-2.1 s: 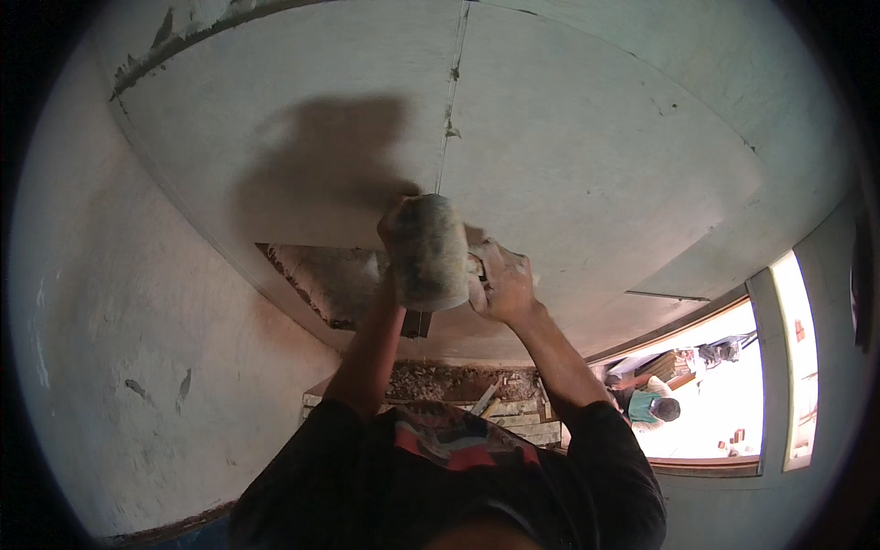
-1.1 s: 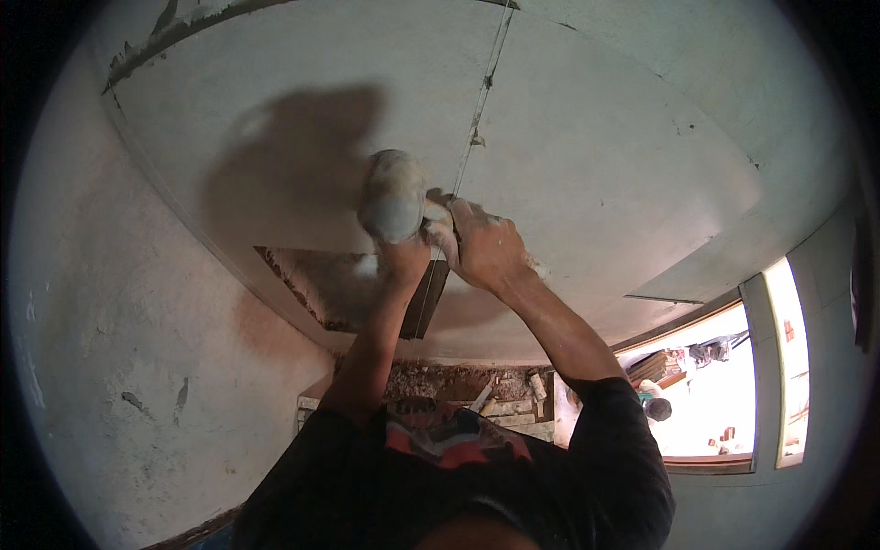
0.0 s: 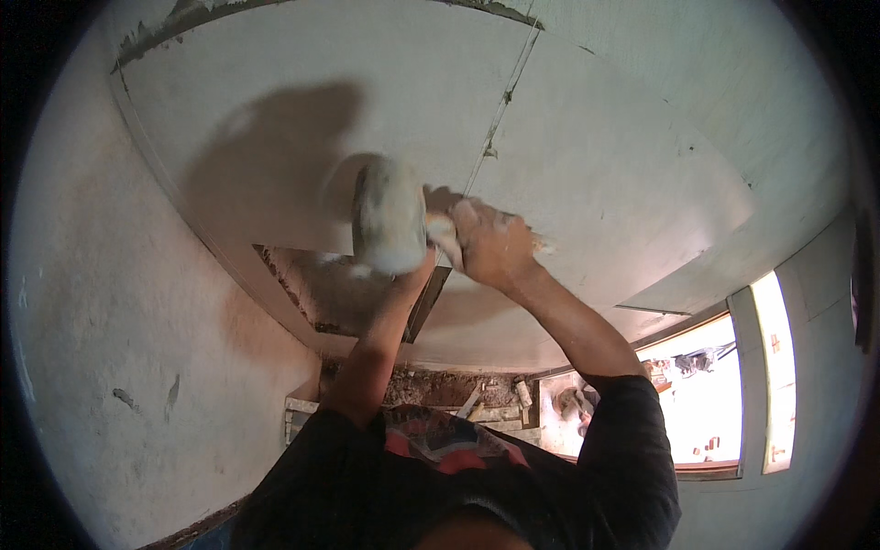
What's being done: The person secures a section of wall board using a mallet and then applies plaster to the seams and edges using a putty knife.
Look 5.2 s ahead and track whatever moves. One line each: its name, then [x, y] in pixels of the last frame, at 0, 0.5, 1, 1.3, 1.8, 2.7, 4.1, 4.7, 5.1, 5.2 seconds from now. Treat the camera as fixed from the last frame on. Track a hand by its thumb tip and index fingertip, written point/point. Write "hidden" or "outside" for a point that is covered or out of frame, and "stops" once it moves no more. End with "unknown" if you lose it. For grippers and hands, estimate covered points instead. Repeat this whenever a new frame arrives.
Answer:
rubber mallet with wooden handle: [400, 217] [411, 171] [430, 210] [428, 224] [388, 233] [380, 238] [403, 261] [372, 307] [393, 255] [384, 256]
left hand: [431, 225]/[419, 216] [423, 225]/[407, 215] [401, 238]/[387, 219] [406, 242]/[390, 223] [407, 248]/[385, 222] [392, 242]/[376, 225] [396, 250]/[370, 235] [380, 253]/[360, 240] [389, 249]/[366, 231] [391, 259]/[370, 237]
right hand: [437, 226]/[460, 204] [439, 198]/[458, 173] [458, 234]/[476, 211] [456, 247]/[475, 224] [425, 255]/[442, 237] [415, 263]/[433, 243] [425, 284]/[441, 269] [402, 308]/[415, 292] [409, 286]/[421, 270] [410, 283]/[419, 269]

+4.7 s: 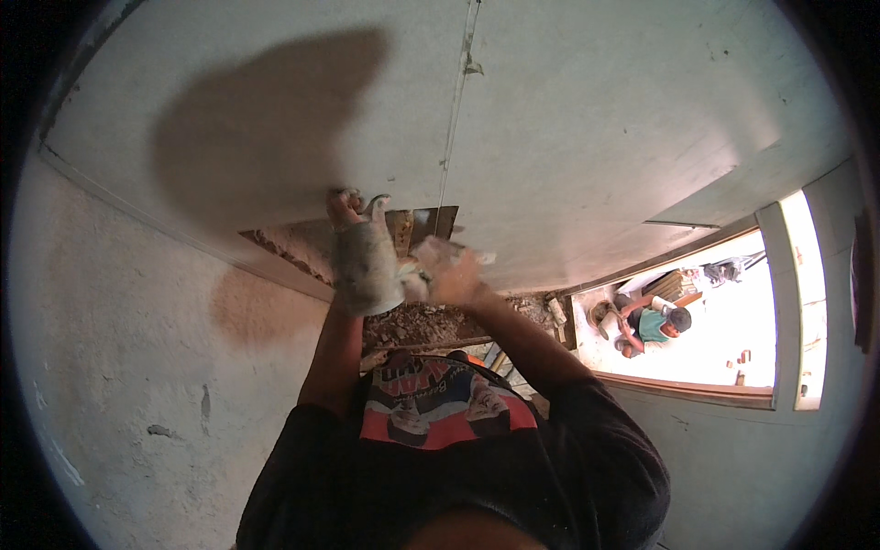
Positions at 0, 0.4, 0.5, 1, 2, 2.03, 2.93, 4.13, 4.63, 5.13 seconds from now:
rubber mallet with wooden handle: [377, 269] [390, 206] [380, 209] [397, 202] [400, 224] [402, 218] [384, 277] [408, 231] [400, 261] [407, 218]
left hand: [376, 206]/[352, 197] [386, 199]/[356, 185] [389, 211]/[360, 191] [399, 211]/[360, 189] [379, 208]/[354, 192] [381, 209]/[356, 192] [363, 209]/[344, 202] [373, 199]/[349, 192] stops
right hand: [410, 263]/[421, 243] [414, 237]/[424, 217] [414, 234]/[422, 216] [423, 220]/[434, 199] [419, 238]/[434, 221] [423, 232]/[440, 217] [406, 268]/[415, 247] [435, 245]/[442, 226] [412, 269]/[423, 255] [423, 228]/[441, 208]

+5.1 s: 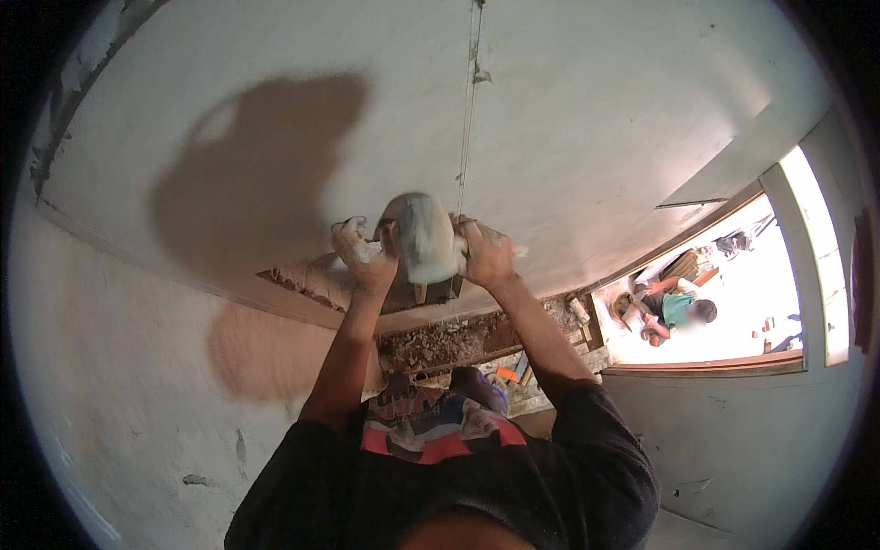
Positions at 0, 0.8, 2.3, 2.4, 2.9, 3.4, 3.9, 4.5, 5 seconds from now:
rubber mallet with wooden handle: [428, 239] [422, 233] [419, 248] [420, 238] [431, 251] [401, 163] [463, 211] [505, 245] [505, 262]
left hand: [387, 225]/[365, 222] [390, 210]/[356, 185] [388, 183]/[360, 152] [388, 176]/[361, 145] [388, 181]/[365, 154] [398, 177]/[373, 147] [392, 196]/[370, 169] [375, 199]/[366, 194] [372, 197]/[355, 188]
right hand: [445, 247]/[460, 226] [448, 249]/[459, 231] [439, 265]/[450, 247] [442, 259]/[454, 242] [445, 285]/[452, 265] [434, 210]/[441, 174] [474, 252]/[480, 232] [499, 263]/[508, 245] [479, 269]/[490, 254]

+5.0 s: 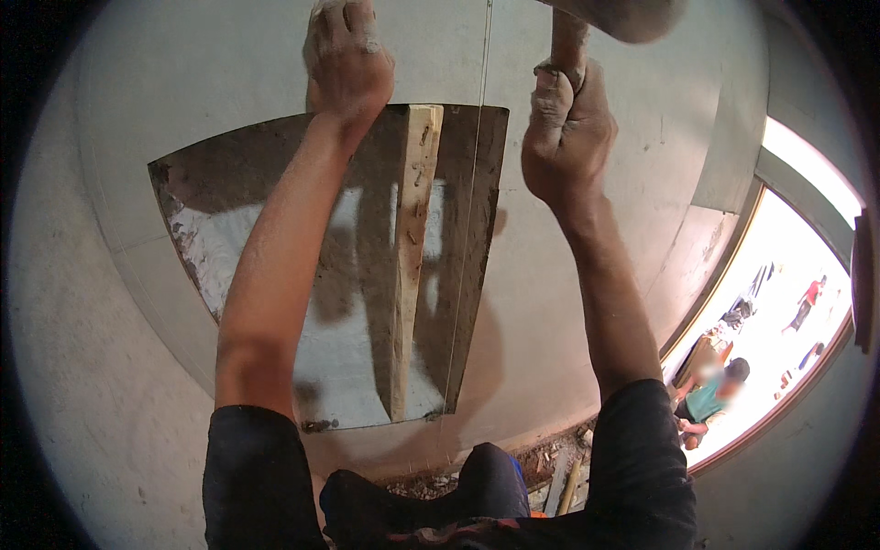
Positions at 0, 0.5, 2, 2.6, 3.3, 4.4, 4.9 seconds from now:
rubber mallet with wooden handle: [572, 25] outside outside outside outside outside outside
left hand: [357, 36]/outside [372, 30]/outside [387, 38]/outside [396, 29]/outside [385, 29]/outside [457, 46]/outside [470, 46]/outside
right hand: [531, 73]/[542, 75] [496, 29]/[508, 33] [557, 41]/[557, 32] [544, 25]/[546, 34] [526, 14]/[537, 26] [516, 26]/[540, 41] [520, 2]/[540, 19]

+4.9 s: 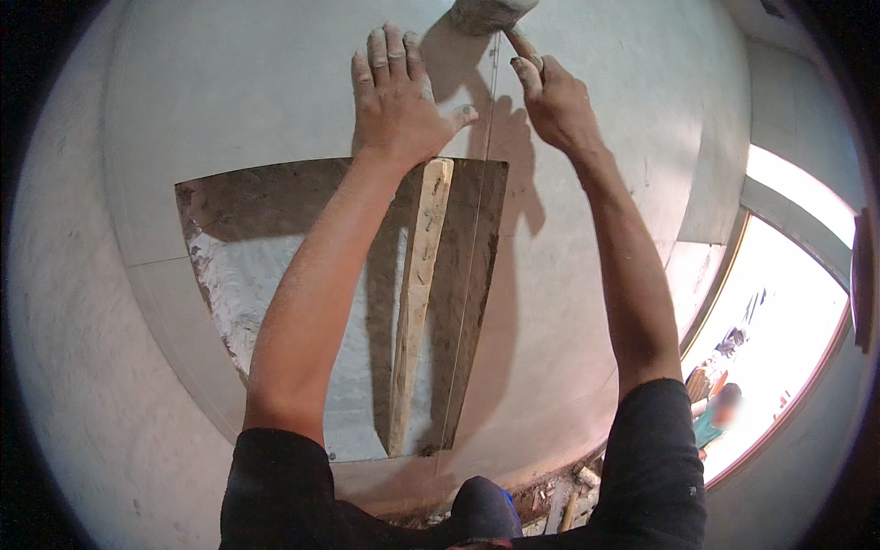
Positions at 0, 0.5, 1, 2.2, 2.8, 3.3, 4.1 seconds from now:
rubber mallet with wooden handle: [503, 21] [514, 5] [488, 16] [500, 20] outside [551, 93] [632, 92]
left hand: [474, 103]/[412, 30] [465, 107]/[405, 35] [468, 114]/[410, 42] [483, 123]/[418, 47] [474, 96]/[429, 32] [473, 89]/[423, 29] [479, 104]/[427, 30]
right hand: [519, 63]/[535, 77] [520, 46]/[532, 59] [496, 62]/[517, 74] [509, 65]/[530, 79] outside/[518, 9] outside [622, 150]/[609, 166]

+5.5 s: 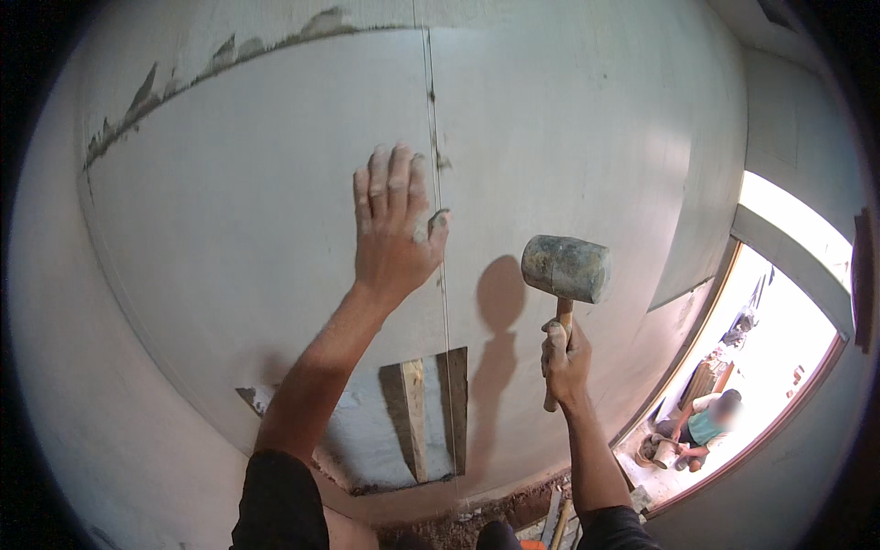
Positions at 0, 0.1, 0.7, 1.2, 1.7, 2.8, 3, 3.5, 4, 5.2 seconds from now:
rubber mallet with wooden handle: [565, 278] [572, 256] [554, 124] [538, 122] [566, 125] [575, 143] [640, 187] [628, 174] [587, 174] [619, 189]
left hand: [442, 219]/[421, 161] [452, 176]/[437, 113] [472, 161]/[442, 107] [463, 172]/[437, 112] [513, 185]/[455, 137] [516, 196]/[454, 140] [511, 188]/[451, 133] stops
right hand: [554, 325]/[547, 331] [564, 304]/[551, 315] [544, 161]/[543, 164] [535, 157]/[537, 151] [550, 154]/[552, 152] [578, 174]/[573, 174] [605, 183]/[587, 199] [613, 200]/[605, 212] [585, 203]/[582, 210] [584, 198]/[584, 203]

